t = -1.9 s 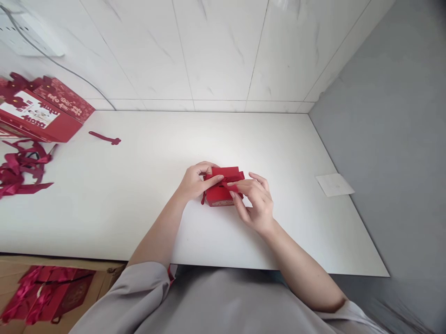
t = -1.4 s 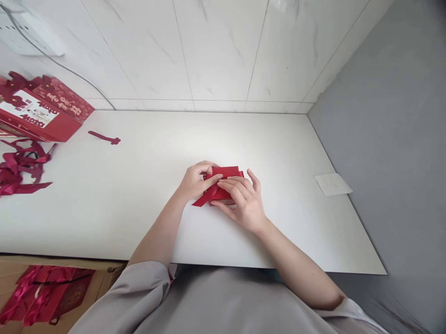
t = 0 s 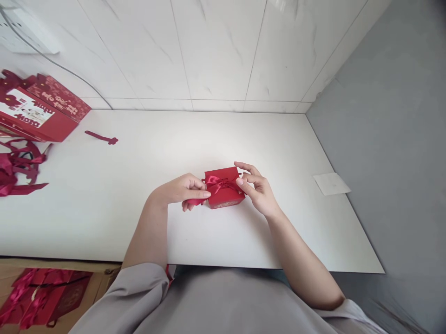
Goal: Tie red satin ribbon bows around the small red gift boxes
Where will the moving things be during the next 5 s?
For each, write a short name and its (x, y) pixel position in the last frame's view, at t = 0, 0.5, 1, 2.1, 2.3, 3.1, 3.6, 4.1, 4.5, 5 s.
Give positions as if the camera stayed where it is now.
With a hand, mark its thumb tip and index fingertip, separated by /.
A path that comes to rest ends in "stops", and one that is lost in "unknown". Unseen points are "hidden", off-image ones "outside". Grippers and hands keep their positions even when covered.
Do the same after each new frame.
small red gift box with satin bow and gold emblem: (224, 186) (227, 192) stops
left hand: (212, 196)/(206, 204) (214, 207)/(208, 216) (214, 205)/(210, 216) (211, 209)/(205, 218) (211, 209)/(209, 216) (214, 205)/(212, 215) (214, 206)/(213, 216) (215, 205)/(213, 213) (208, 177)/(204, 177) (216, 188)/(214, 193)
right hand: (236, 180)/(239, 193) (238, 179)/(243, 190) (235, 181)/(239, 191) (235, 180)/(240, 191) (239, 179)/(246, 191) (239, 179)/(245, 191) (256, 166)/(248, 175) (238, 181)/(243, 191) (255, 174)/(252, 188) (248, 196)/(257, 207)

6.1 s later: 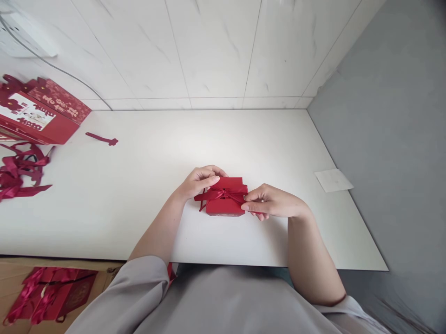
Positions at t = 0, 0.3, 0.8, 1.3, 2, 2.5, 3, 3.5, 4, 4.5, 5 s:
left hand: (219, 178)/(211, 190) (218, 187)/(208, 188) (216, 205)/(210, 194) (216, 206)/(212, 195) (215, 205)/(208, 195) (216, 190)/(205, 195) (216, 192)/(202, 195) (222, 180)/(206, 188) (215, 180)/(205, 189) (214, 179)/(205, 190) (216, 185)/(202, 190)
right hand: (243, 208)/(259, 215) (243, 207)/(258, 215) (255, 220)/(264, 219) (245, 191)/(244, 197) (245, 195)/(248, 203) (244, 195)/(247, 203) (244, 197)/(245, 204) (244, 193)/(247, 201) (243, 185)/(249, 197) (242, 182)/(245, 197) (242, 186)/(247, 198)

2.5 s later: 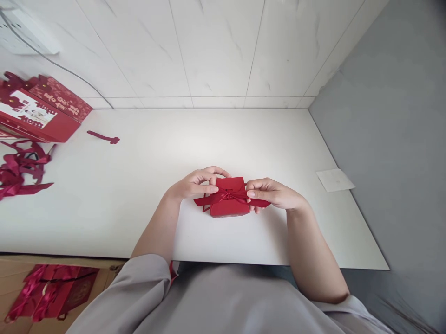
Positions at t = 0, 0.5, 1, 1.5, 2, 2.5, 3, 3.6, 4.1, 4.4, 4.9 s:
small red gift box with satin bow and gold emblem: (229, 197) (229, 198) (226, 193) (228, 188) (227, 189) (229, 192) (229, 192) (229, 193) (231, 190) (231, 190) (232, 200)
left hand: (218, 189)/(207, 193) (219, 190)/(205, 193) (225, 178)/(208, 186) (218, 178)/(207, 187) (216, 178)/(207, 188) (218, 183)/(205, 189) (219, 185)/(204, 189) (218, 184)/(202, 189) (219, 177)/(205, 188) (231, 182)/(222, 188) (235, 198)/(218, 196)
right hand: (247, 193)/(249, 202) (247, 195)/(248, 203) (246, 191)/(250, 199) (246, 183)/(251, 195) (245, 181)/(247, 195) (244, 185)/(249, 197) (245, 185)/(251, 196) (245, 186)/(252, 197) (250, 175)/(248, 189) (246, 175)/(243, 191) (247, 169)/(247, 192)

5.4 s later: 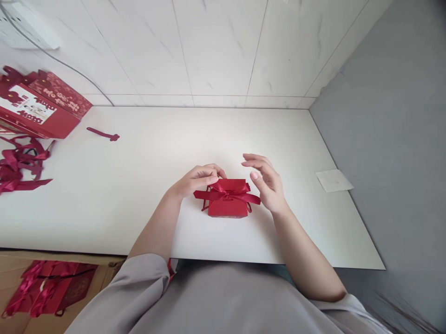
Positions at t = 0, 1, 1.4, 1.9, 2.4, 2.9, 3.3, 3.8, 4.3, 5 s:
small red gift box with satin bow and gold emblem: (228, 198) (216, 184) stops
left hand: (219, 178)/(211, 189) (206, 169)/(208, 178) (206, 163)/(207, 172) (210, 161)/(218, 162) (209, 160)/(210, 169) (215, 182)/(214, 169) (215, 176)/(209, 177) (217, 178)/(210, 182) (218, 181)/(215, 169) (208, 188)/(214, 172)
right hand: (252, 173)/(244, 167) (198, 220)/(201, 214) (201, 211)/(202, 207) (198, 211)/(195, 195) (221, 217)/(211, 207) (261, 161)/(252, 169) (240, 174)/(241, 171) (226, 204)/(219, 204) (240, 215)/(243, 217) (225, 203)/(230, 157)

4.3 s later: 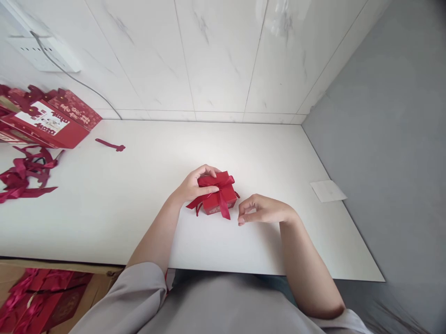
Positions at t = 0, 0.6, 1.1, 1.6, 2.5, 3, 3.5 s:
small red gift box with satin bow and gold emblem: (217, 193) (218, 192) (220, 178) (217, 175) (218, 173) stops
left hand: (218, 189)/(216, 179) (208, 197)/(215, 181) (215, 196)/(215, 169) (216, 185)/(206, 158) (216, 188)/(211, 164) stops
right hand: (239, 223)/(242, 225) (225, 211)/(229, 168) (222, 195)/(236, 159) (221, 188)/(230, 157) (225, 187)/(227, 163) stops

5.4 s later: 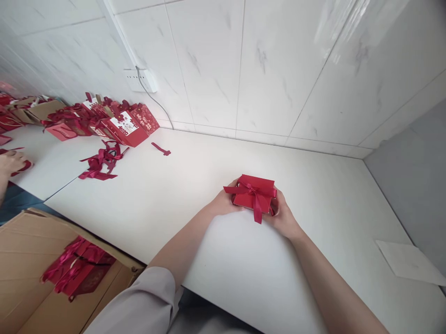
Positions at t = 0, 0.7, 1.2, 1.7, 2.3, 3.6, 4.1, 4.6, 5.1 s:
small red gift box with white print and cord handles: hidden hidden hidden hidden hidden (150, 150) (156, 156) (179, 169) (180, 170)

